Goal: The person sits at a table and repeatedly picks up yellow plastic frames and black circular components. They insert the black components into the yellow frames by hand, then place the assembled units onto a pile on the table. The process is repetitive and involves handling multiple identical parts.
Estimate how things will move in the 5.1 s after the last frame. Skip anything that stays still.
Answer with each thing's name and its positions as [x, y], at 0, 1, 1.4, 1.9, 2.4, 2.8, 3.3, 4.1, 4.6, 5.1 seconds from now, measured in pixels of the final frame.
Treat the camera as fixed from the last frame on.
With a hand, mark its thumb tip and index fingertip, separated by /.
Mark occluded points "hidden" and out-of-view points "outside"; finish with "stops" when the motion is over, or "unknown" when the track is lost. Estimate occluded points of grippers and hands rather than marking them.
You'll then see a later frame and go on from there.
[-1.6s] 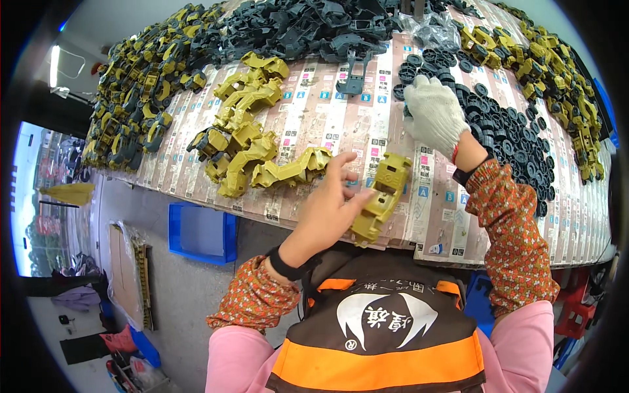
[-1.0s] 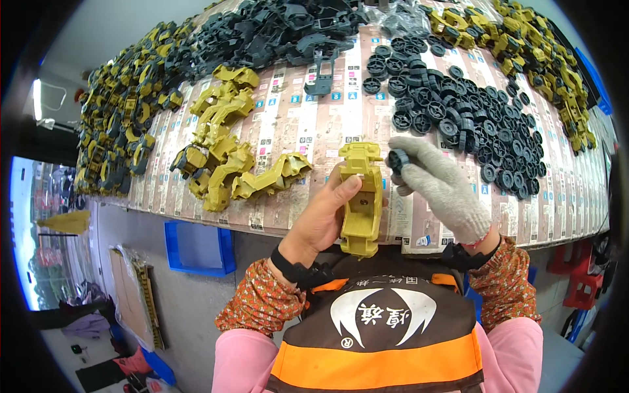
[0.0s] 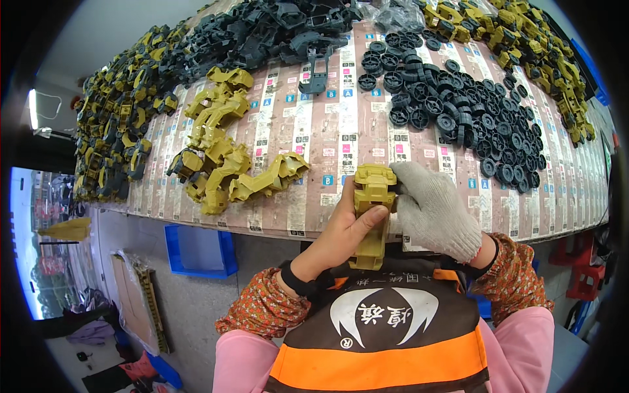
yellow plastic toy car body: [372, 213] [329, 188] [334, 186] [346, 192] [341, 194] [357, 205] [349, 178] [355, 198] [361, 198] [350, 192]
black toy wheel: [395, 188] [320, 141] [327, 139] [349, 148] [368, 156] [361, 184] [351, 224] hidden hidden hidden
black toy wheel: hidden [377, 184] [376, 202] [365, 216] [355, 229] [340, 201] [319, 163] [332, 173] [341, 182] [329, 165]
black toy wheel: hidden hidden hidden hidden hidden hidden [375, 162] [375, 162] [380, 174] [362, 159]
left hand: [382, 205]/[368, 176] [317, 167]/[330, 160] [334, 172]/[331, 159] [360, 187]/[340, 164] [332, 180]/[342, 163] [343, 192]/[363, 172] [351, 188]/[318, 144] [361, 188]/[332, 152] [371, 197]/[341, 152] [361, 183]/[333, 143]
right hand: [404, 195]/[397, 174] [382, 191]/[378, 176] [386, 215]/[377, 188] [391, 233]/[381, 210] [433, 129]/[429, 124] [427, 125]/[419, 115] [378, 166]/[369, 147] [379, 170]/[375, 144] [389, 180]/[379, 156] [405, 106]/[403, 97]

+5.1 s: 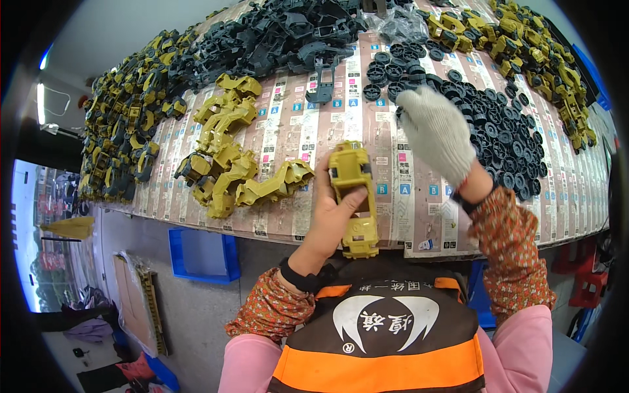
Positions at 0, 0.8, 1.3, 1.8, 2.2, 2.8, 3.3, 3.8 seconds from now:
yellow plastic toy car body: [354, 199] [326, 191] [330, 197] [333, 195] [334, 193] [336, 193] [456, 26] hidden
black toy wheel: [367, 168] [323, 154] [325, 157] [325, 153] [332, 154] [331, 160] hidden hidden
black toy wheel: [401, 115] [401, 178] [404, 189] [378, 211] [382, 208] hidden hidden hidden
left hand: [365, 191]/[339, 152] [318, 172]/[313, 159] [323, 178]/[317, 165] [326, 180]/[306, 163] [336, 183]/[292, 158] [347, 191]/[275, 175] [295, 149]/[288, 127] [289, 191]/[280, 166]
right hand: [408, 116]/[406, 108] [400, 150]/[393, 141] [410, 191]/[403, 174] [384, 222]/[378, 199] [386, 219]/[381, 195] [386, 244]/[385, 199] [466, 38]/[466, 52] [460, 76]/[455, 68]

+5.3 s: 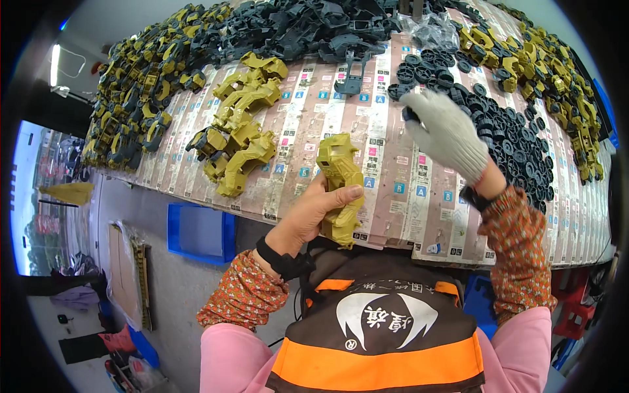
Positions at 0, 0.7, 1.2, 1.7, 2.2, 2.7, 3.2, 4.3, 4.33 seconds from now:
yellow plastic toy car body: [341, 190] [371, 201] [379, 201] [338, 183] [343, 171] [369, 177] [401, 197] [390, 207] [388, 208]
black toy wheel: [410, 114] [395, 163] [401, 180] [340, 142] [336, 128] [381, 131] hidden hidden hidden
black toy wheel: hidden hidden hidden [395, 94] [383, 190] hidden hidden hidden hidden
left hand: [358, 189]/[355, 174] [383, 197]/[368, 171] [390, 202]/[370, 174] [339, 163]/[340, 158] [338, 155]/[341, 148] [383, 185]/[358, 158] [403, 212]/[397, 169] [343, 152]/[382, 159] [344, 153]/[383, 161]
right hand: [415, 121]/[412, 103] [403, 174]/[394, 150] [406, 185]/[399, 166] [404, 97]/[400, 89] [389, 197]/[381, 177] [396, 221]/[387, 194] [445, 174]/[446, 136] [481, 165]/[481, 142] [478, 167]/[479, 145]

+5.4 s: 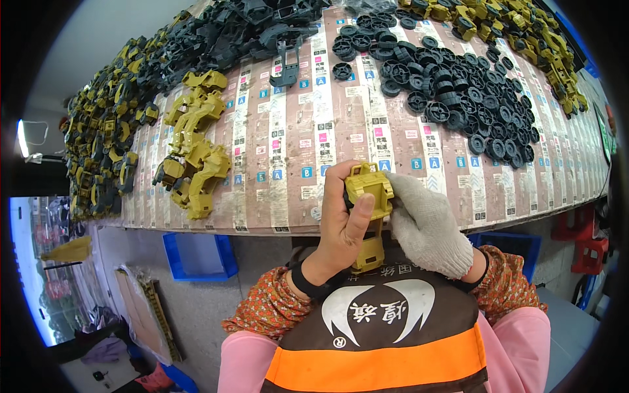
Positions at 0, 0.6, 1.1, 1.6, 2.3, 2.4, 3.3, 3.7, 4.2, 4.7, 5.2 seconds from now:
yellow plastic toy car body: [368, 213] [345, 204] [327, 199] [313, 189] [319, 179] [318, 177] outside hidden hidden hidden hidden
yellow plastic toy car body: [207, 180] [207, 180] [207, 180] [207, 180] [207, 180] [207, 180] [207, 180] [213, 166] [243, 156] [306, 190] [328, 198]
black toy wheel: hidden [356, 170] [329, 157] [308, 147] hidden hidden hidden hidden hidden hidden hidden
black toy wheel: hidden [416, 102] [401, 128] [369, 206] hidden hidden hidden hidden hidden hidden hidden
black toy wheel: hidden hidden hidden hidden hidden hidden hidden hidden [399, 73] [353, 133] [349, 151]
left hand: [368, 194]/[359, 166] [316, 159]/[336, 150] [277, 160]/[325, 156] [253, 163]/[294, 145] [269, 189]/[264, 142] [270, 189]/[265, 141] [182, 171]/[177, 162] [221, 180]/[205, 156] [234, 152]/[235, 135] [297, 166]/[304, 151] [336, 182]/[316, 157]
right hand: [398, 207]/[386, 174] [425, 102]/[423, 95] [409, 132]/[404, 117] [372, 217]/[370, 193] [380, 219]/[363, 190] [379, 216]/[363, 187] outside/[477, 4] [463, 36]/[462, 23] [410, 72]/[405, 63] [356, 139]/[348, 126] [354, 162]/[347, 143]

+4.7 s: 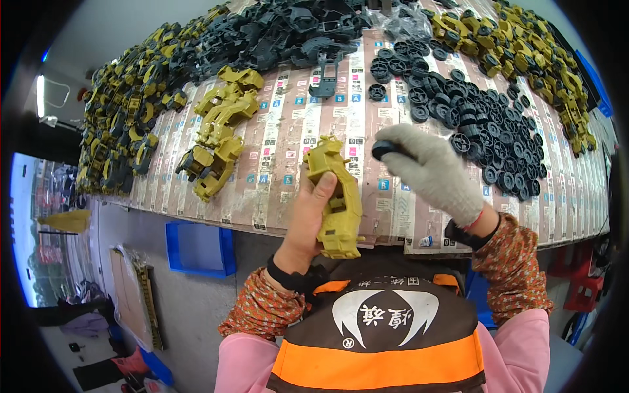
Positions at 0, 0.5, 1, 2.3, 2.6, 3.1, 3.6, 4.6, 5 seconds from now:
yellow plastic toy car body: [336, 196] [354, 207] [361, 207] [312, 187] [308, 184] [317, 187] [358, 195] [363, 201] [360, 211]
black toy wheel: [384, 150] [377, 166] hidden [307, 151] [297, 149] [312, 150] hidden hidden hidden
black toy wheel: hidden hidden hidden hidden [362, 180] [362, 204] hidden hidden hidden
left hand: [329, 173]/[334, 161] [362, 194]/[344, 168] [374, 207]/[350, 173] [313, 175]/[307, 162] [308, 166]/[301, 159] [329, 174]/[297, 159] [381, 204]/[335, 160] [355, 170]/[358, 160] [358, 185]/[360, 172]
right hand: [387, 156]/[380, 144] [380, 177]/[376, 159] [387, 191]/[379, 172] [384, 94]/[376, 82] [370, 184]/[361, 171] [378, 217]/[366, 196] [389, 224]/[378, 210] [467, 147]/[467, 134] [461, 155]/[459, 138]

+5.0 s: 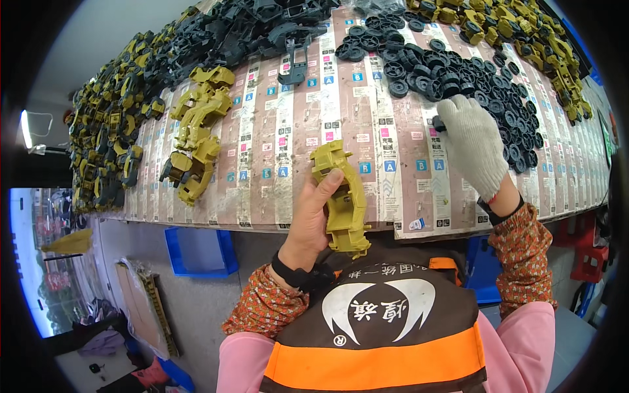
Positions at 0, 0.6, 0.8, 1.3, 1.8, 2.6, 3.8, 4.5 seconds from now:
yellow plastic toy car body: [342, 198] [358, 205] [359, 203] [373, 203] [333, 190] [327, 184] hidden hidden
black toy wheel: [440, 123] [383, 159] [383, 162] [399, 179] [330, 140] [327, 138] hidden hidden
black toy wheel: hidden [423, 134] [423, 134] [423, 134] [412, 135] [369, 198] hidden hidden
left hand: [337, 171]/[339, 157] [370, 189]/[339, 147] [375, 193]/[340, 146] [385, 205]/[362, 150] [327, 162]/[302, 135] [345, 177]/[268, 145] [181, 163]/[171, 153] [186, 163]/[167, 151]
right hand: [448, 128]/[444, 110] [385, 171]/[381, 153] [389, 176]/[385, 156] [399, 190]/[391, 163] [425, 143]/[410, 121] [384, 219]/[372, 188] [508, 10]/[512, 6] [447, 104]/[430, 77]

